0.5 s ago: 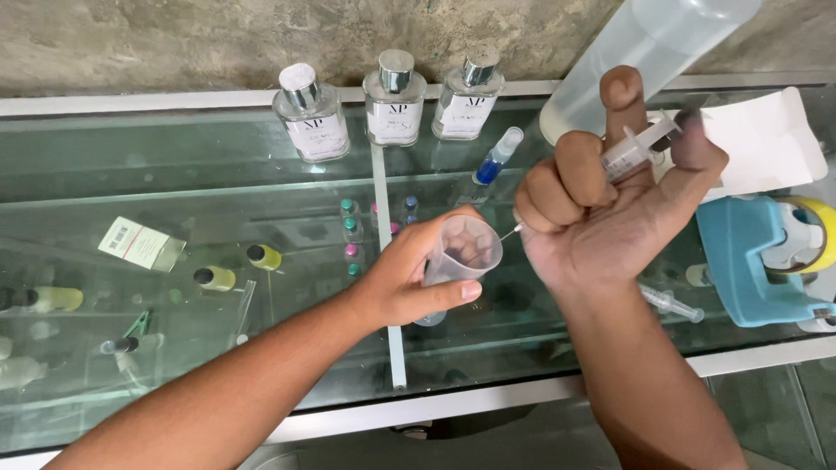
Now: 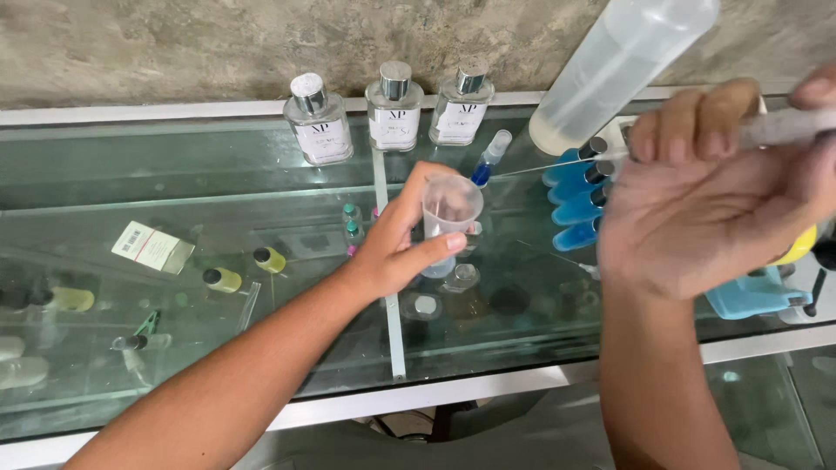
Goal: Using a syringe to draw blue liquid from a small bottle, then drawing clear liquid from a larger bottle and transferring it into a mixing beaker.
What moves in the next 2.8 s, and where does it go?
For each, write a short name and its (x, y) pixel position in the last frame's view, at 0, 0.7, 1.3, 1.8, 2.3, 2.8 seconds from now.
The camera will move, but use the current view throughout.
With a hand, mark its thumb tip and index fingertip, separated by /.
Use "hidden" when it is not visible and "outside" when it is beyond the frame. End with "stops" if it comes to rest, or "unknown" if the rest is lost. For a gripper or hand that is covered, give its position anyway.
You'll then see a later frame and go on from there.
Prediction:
clear plastic measuring beaker: (448, 219) (460, 221) (483, 197) stops
clear syringe with needle: (771, 129) (533, 302) (504, 286) (502, 287) (527, 277) (527, 277)
glass perfume bottle with silver cap: (395, 114) (395, 114) (395, 114) (397, 109) (387, 215) (429, 284)
left hand: (462, 236)/(461, 190) (455, 250)/(469, 192) (439, 201)/(431, 176) (403, 127)/(390, 77) (394, 255)/(398, 207) (439, 319)/(426, 272)
right hand: (802, 156)/(750, 124) (548, 318)/(547, 308) (503, 295)/(505, 292) (506, 297)/(504, 288) (508, 295)/(512, 272) (429, 311)/(430, 254)

